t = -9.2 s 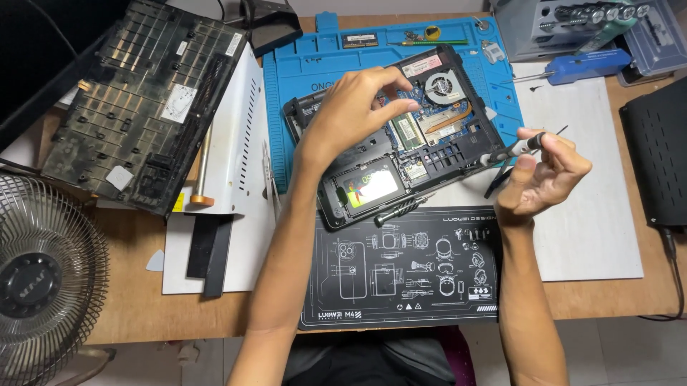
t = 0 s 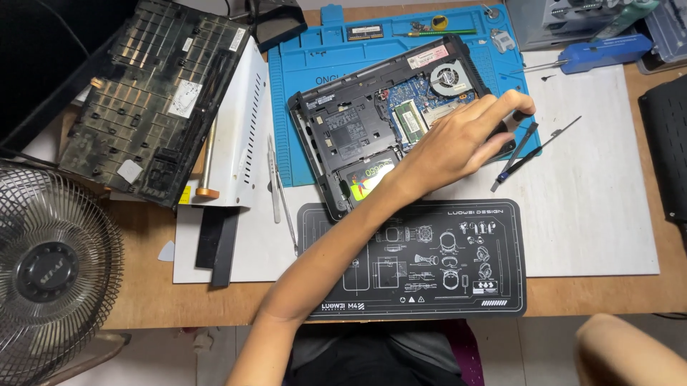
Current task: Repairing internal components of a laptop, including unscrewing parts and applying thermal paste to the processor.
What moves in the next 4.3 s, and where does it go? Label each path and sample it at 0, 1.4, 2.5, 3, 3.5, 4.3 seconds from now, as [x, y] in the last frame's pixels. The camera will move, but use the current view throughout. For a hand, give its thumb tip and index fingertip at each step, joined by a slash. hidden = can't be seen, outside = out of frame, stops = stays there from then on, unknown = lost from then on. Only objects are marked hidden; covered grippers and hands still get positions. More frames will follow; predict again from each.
left hand: [514, 136]/[535, 105] [510, 142]/[526, 118] [508, 145]/[525, 118] [509, 146]/[526, 118] [508, 135]/[539, 107] [485, 128]/[538, 104]
right hand: outside [530, 125]/[617, 104] [554, 148]/[608, 103] [555, 137]/[600, 91] [516, 139]/[545, 111] [505, 132]/[516, 128]

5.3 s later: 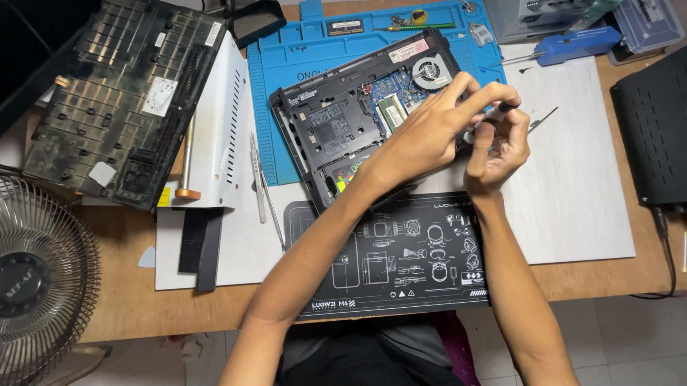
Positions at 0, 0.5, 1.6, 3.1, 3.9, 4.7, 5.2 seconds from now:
white and black precision screwdriver: [489, 120] [490, 118] [482, 118] [487, 123] [478, 125] [530, 119] [491, 109]
left hand: [467, 117]/[518, 92] [463, 119]/[518, 91] [448, 115]/[505, 89] [416, 97]/[447, 78] [389, 79]/[411, 61] [372, 75]/[391, 60] [371, 76]/[389, 64]
right hand: [481, 122]/[488, 110] [477, 119]/[485, 110] [474, 125]/[481, 105] [476, 130]/[489, 114] [467, 134]/[479, 121] [523, 121]/[536, 108] [479, 113]/[492, 97]

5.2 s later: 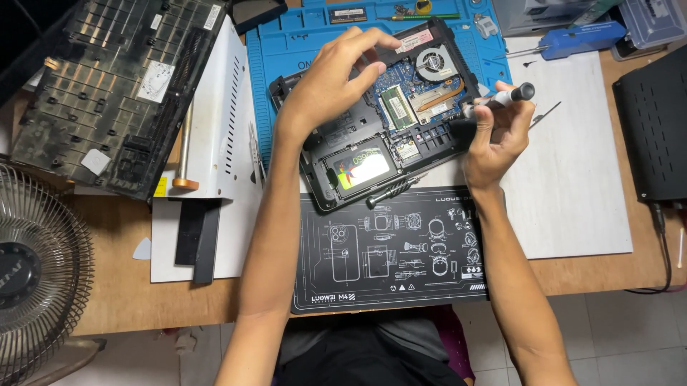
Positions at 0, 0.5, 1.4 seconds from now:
white and black precision screwdriver: [498, 101] [490, 96] [455, 112]
left hand: [378, 64]/[396, 52] [374, 61]/[391, 47] [338, 69]/[336, 71]
right hand: [486, 104]/[500, 89] [478, 102]/[484, 84] [462, 124]/[458, 98]

